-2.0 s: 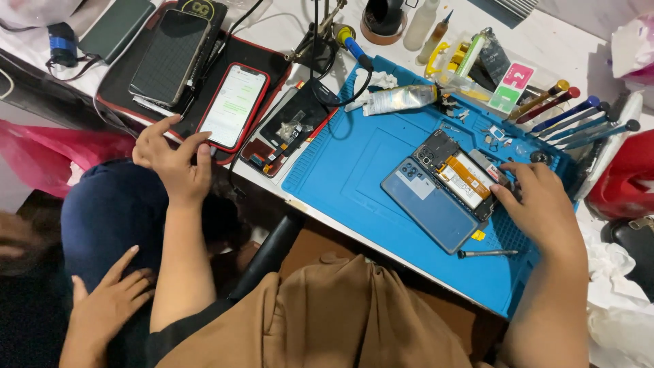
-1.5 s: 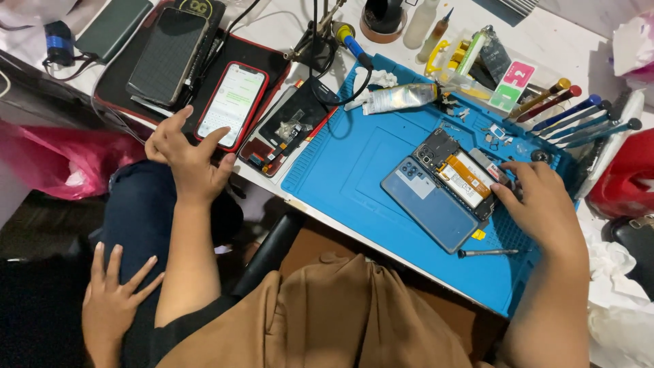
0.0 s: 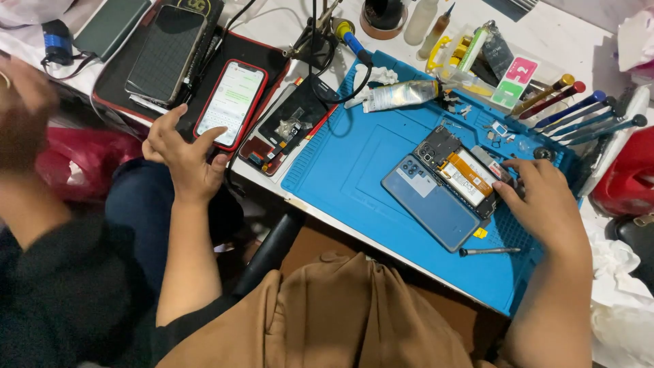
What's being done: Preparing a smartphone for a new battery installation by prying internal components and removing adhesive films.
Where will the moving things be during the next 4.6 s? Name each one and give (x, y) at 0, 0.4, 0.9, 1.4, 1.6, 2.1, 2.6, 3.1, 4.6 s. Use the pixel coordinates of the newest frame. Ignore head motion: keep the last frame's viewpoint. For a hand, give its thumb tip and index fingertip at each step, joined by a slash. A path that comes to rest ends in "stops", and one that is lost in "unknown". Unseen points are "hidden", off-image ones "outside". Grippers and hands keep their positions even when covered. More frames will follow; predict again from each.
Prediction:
left hand: (224, 156)/(224, 129) (232, 153)/(231, 122) (230, 161)/(225, 126) (229, 162)/(226, 131) (228, 161)/(227, 130) (236, 154)/(230, 118) (249, 142)/(240, 115) (217, 118)/(216, 100) (401, 166)/(391, 159)

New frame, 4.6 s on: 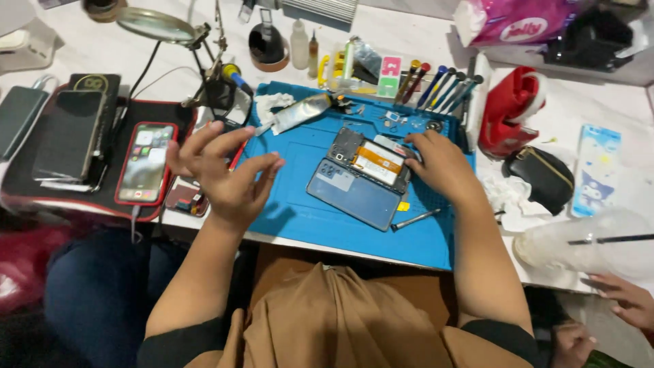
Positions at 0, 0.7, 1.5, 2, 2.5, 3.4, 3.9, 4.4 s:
left hand: (280, 162)/(275, 160) (351, 127)/(358, 123) (347, 132)/(356, 130) (348, 133)/(353, 132) (349, 137)/(350, 134) (352, 139)/(358, 134) stops
right hand: (407, 163)/(407, 143) (419, 153)/(414, 140) (381, 185)/(376, 176) (382, 185)/(373, 176) (391, 171)/(388, 166) (382, 148)/(379, 142) stops

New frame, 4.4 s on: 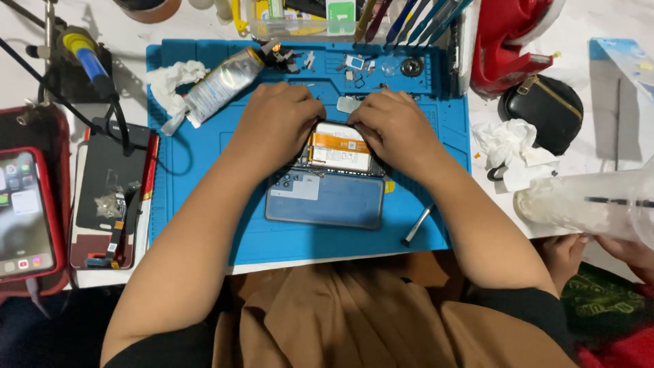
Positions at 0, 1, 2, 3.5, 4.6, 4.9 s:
left hand: (313, 119)/(321, 116) (312, 125)/(307, 120) (310, 153)/(301, 119) (325, 125)/(323, 131) (321, 145)/(335, 109) (329, 148)/(340, 125)
right hand: (357, 123)/(353, 123) (338, 130)/(322, 127) (350, 130)/(347, 121) (358, 137)/(357, 138) (353, 142)/(349, 131) (356, 153)/(352, 137)

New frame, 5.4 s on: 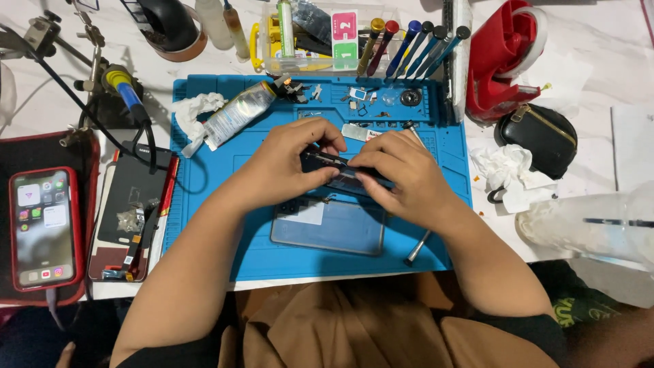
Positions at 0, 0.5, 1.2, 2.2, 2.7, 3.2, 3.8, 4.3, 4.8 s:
opened smartphone with exposed battery: (342, 172) (343, 172) (345, 172) (348, 176) (350, 173) (352, 174) (350, 174) (352, 161) (347, 167)
left hand: (336, 170)/(344, 152) (338, 169)/(341, 158) (336, 169)/(344, 144) (340, 163)/(348, 151) (343, 159)/(345, 150) (338, 151)/(340, 150) (339, 148)/(340, 147) (336, 145)/(324, 141) (325, 142)/(330, 136)
right hand: (356, 170)/(351, 166) (360, 163)/(349, 164) (361, 165)/(363, 154) (377, 157)/(380, 145) (374, 165)/(379, 146) (392, 154)/(388, 138) (391, 160)/(395, 150) (372, 159)/(373, 139) (354, 173)/(353, 155)

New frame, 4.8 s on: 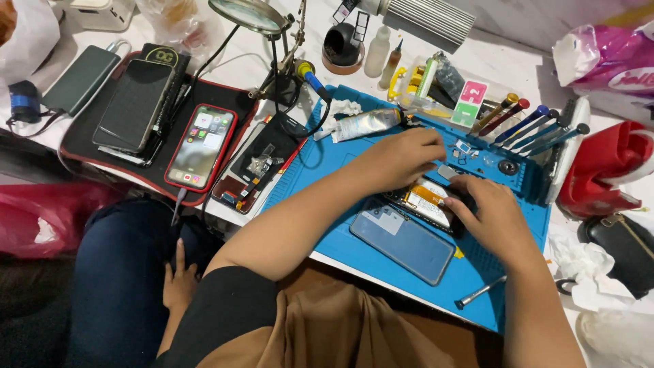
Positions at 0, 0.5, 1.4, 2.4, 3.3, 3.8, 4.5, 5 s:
clear plastic cup with lid and black straw: outside outside outside outside outside outside (360, 343) (255, 255)
left hand: (431, 165)/(439, 162) (441, 202)/(455, 198) (437, 155)/(453, 147) (464, 260)/(478, 244) outside outside outside/(324, 326) (298, 287)/(195, 239)
right hand: (446, 199)/(447, 186) (480, 193)/(479, 184) outside outside outside outside outside/(383, 342) (246, 297)/(240, 256)

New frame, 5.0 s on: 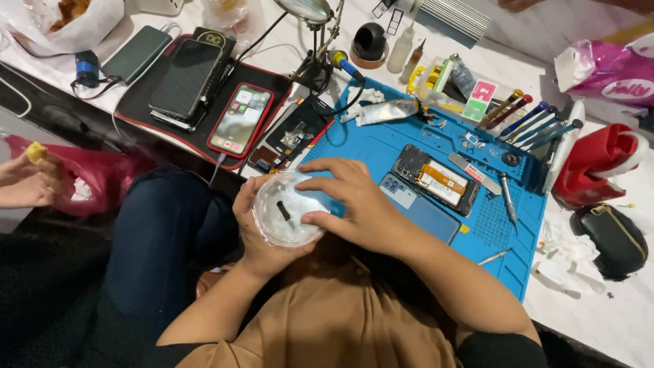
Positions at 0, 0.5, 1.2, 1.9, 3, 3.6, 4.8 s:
clear plastic cup with lid and black straw: (289, 209) (275, 209) (287, 202) (294, 233) (301, 233) (296, 231) (296, 239)
left hand: (330, 231)/(254, 176) (313, 235)/(245, 176) (319, 224)/(251, 168) (317, 267)/(289, 195) (323, 264)/(287, 222) (319, 257)/(281, 220) (315, 281)/(281, 231)
right hand: (299, 220)/(295, 188) (269, 210)/(263, 192) (289, 192)/(293, 181) (311, 231)/(316, 225) (298, 224)/(316, 221) (298, 224)/(310, 222) (329, 246)/(332, 248)

